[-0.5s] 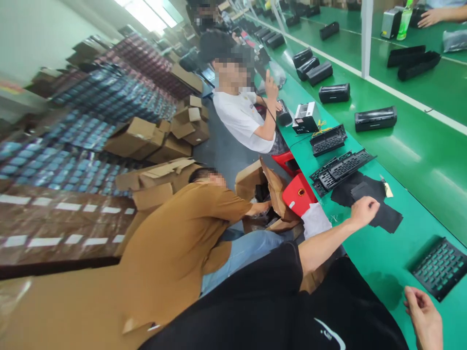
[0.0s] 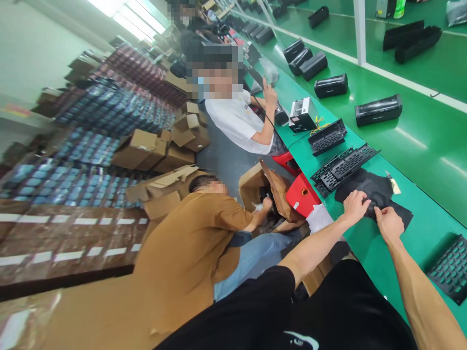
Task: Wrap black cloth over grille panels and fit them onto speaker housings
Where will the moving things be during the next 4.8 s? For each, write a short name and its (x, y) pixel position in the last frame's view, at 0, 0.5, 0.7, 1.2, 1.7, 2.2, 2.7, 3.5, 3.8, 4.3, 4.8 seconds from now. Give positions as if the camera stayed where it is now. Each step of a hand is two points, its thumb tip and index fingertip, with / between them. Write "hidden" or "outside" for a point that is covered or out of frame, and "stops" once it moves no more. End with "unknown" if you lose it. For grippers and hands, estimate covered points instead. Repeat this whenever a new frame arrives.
black perforated grille panel: (450, 271) (450, 271) (450, 271) (450, 271) (450, 271) (443, 265) (450, 281) (457, 299) stops
black cloth piece: (394, 214) (397, 219) outside (455, 305) (460, 268) (448, 261) (455, 283) (463, 303) (460, 303) stops
left hand: (369, 201)/(366, 199) (368, 202)/(365, 199) (367, 200)/(364, 197) (465, 301)/(462, 291) (453, 266)/(450, 266) (434, 254)/(427, 257) (440, 258)/(433, 246) (450, 274)/(444, 259) (447, 273)/(449, 260) (447, 269)/(444, 258) (442, 275)/(441, 258)
right hand: (376, 207)/(379, 214) (419, 224)/(416, 230) outside outside outside (466, 251)/outside outside outside outside outside outside

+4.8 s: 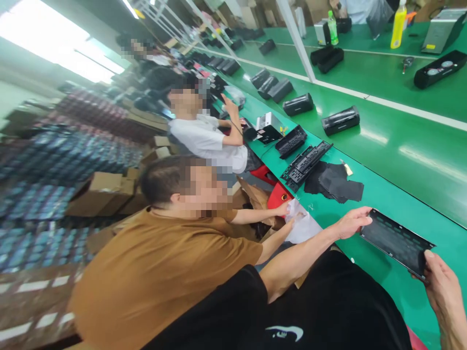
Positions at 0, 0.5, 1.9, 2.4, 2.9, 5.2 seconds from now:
black perforated grille panel: (396, 243) (396, 237) (340, 180) (328, 166) (337, 173) (391, 204)
black cloth piece: (395, 244) (395, 238) (339, 181) (327, 167) (336, 175) hidden
black speaker housing: (341, 121) (341, 121) (341, 121) (341, 121) (344, 127) (408, 206)
left hand: (374, 223)/(380, 213) (368, 229)/(375, 209) (305, 160)/(321, 158) (319, 155)/(338, 167) (326, 167)/(336, 172) (391, 196)/(415, 201)
right hand: (423, 251)/(418, 255) (422, 247)/(420, 250) (366, 176)/(370, 183) (356, 126)/(363, 134) (367, 120)/(365, 124) (422, 207)/(455, 189)

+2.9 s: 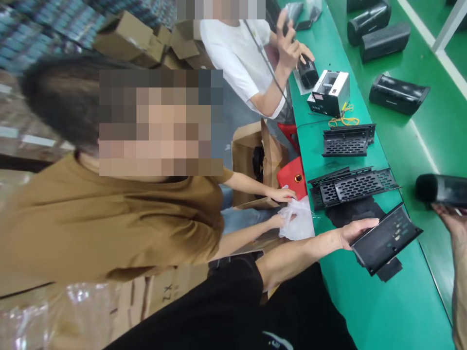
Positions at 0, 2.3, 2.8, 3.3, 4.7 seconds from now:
black perforated grille panel: (387, 240) outside outside outside outside
black speaker housing: (443, 191) outside outside outside outside
left hand: (377, 221)/(384, 234) outside outside outside outside
right hand: outside/(466, 199) outside outside outside outside

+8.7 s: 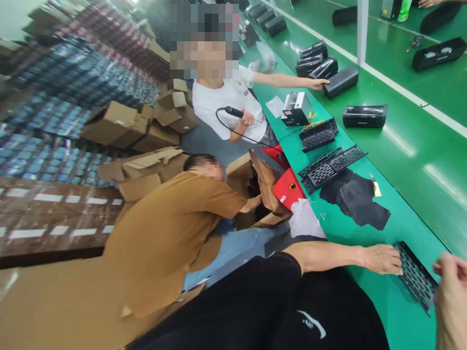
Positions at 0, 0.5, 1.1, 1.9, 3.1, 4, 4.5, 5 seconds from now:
black perforated grille panel: (417, 276) (412, 272) (412, 272) (412, 272) (418, 292) (415, 299) (411, 296) (418, 293)
black cloth piece: (371, 213) (376, 215) (428, 250) (409, 295) (419, 293) (416, 302) (412, 299) (419, 296)
left hand: (397, 275)/(396, 276) (357, 201)/(354, 198) (355, 198)/(354, 194) (403, 284)/(406, 281) (412, 263)/(405, 253) (420, 281)/(402, 256) (417, 276)/(400, 257) (406, 265)/(402, 250)
right hand: (421, 243)/(424, 245) (362, 208)/(363, 215) (445, 265)/(440, 267) (424, 297)/(419, 297) (447, 310)/(448, 310) (445, 317)/(448, 311) (441, 312)/(443, 308) (452, 324)/(452, 321)

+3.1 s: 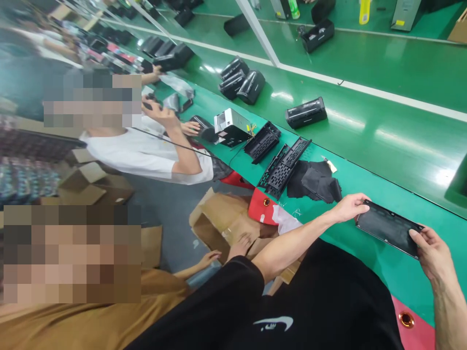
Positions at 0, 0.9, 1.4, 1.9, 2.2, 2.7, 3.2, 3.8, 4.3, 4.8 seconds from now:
black perforated grille panel: (389, 229) (388, 236) (386, 236) (388, 231) (387, 230) (388, 228) (392, 228) (391, 228) (386, 227) (378, 221)
black cloth piece: (388, 229) (387, 237) (385, 237) (387, 232) (387, 231) (388, 229) (391, 229) (390, 229) (385, 228) (377, 222)
left hand: (374, 210)/(370, 206) (382, 220)/(366, 209) (381, 218)/(367, 210) (369, 214)/(366, 204) (369, 212)/(366, 203) (365, 220)/(367, 201) (365, 222)/(369, 201) (362, 223)/(368, 200) (358, 221)/(364, 199) (348, 211)/(355, 195)
right hand: (409, 230)/(415, 230) (409, 235)/(414, 231) (406, 234)/(411, 231) (413, 237)/(418, 236) (412, 237)/(418, 237) (412, 238)/(420, 237) (416, 233)/(422, 237) (413, 233)/(421, 236) (410, 232)/(418, 233) (406, 227)/(412, 224)

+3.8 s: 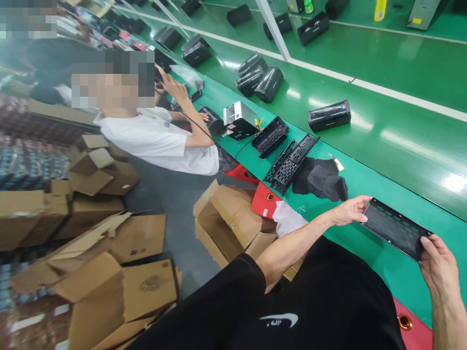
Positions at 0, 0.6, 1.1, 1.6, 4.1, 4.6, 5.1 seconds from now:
black perforated grille panel: (396, 229) (392, 228) (384, 222) (371, 208) hidden (396, 198) (391, 206)
black cloth piece: (396, 230) (391, 229) (383, 223) (370, 209) hidden hidden hidden
black speaker housing: (328, 116) (328, 116) (328, 116) (328, 116) (400, 206) (397, 204) (387, 200)
left hand: (368, 223)/(374, 201) (364, 221)/(370, 199) (354, 210)/(362, 195) (340, 203)/(347, 187) unknown
right hand: (419, 236)/(426, 239) (416, 235)/(423, 236) (412, 229)/(418, 227) (398, 212)/(402, 208) (417, 194)/(457, 169) (411, 196)/(458, 169) (411, 211)/(461, 179)

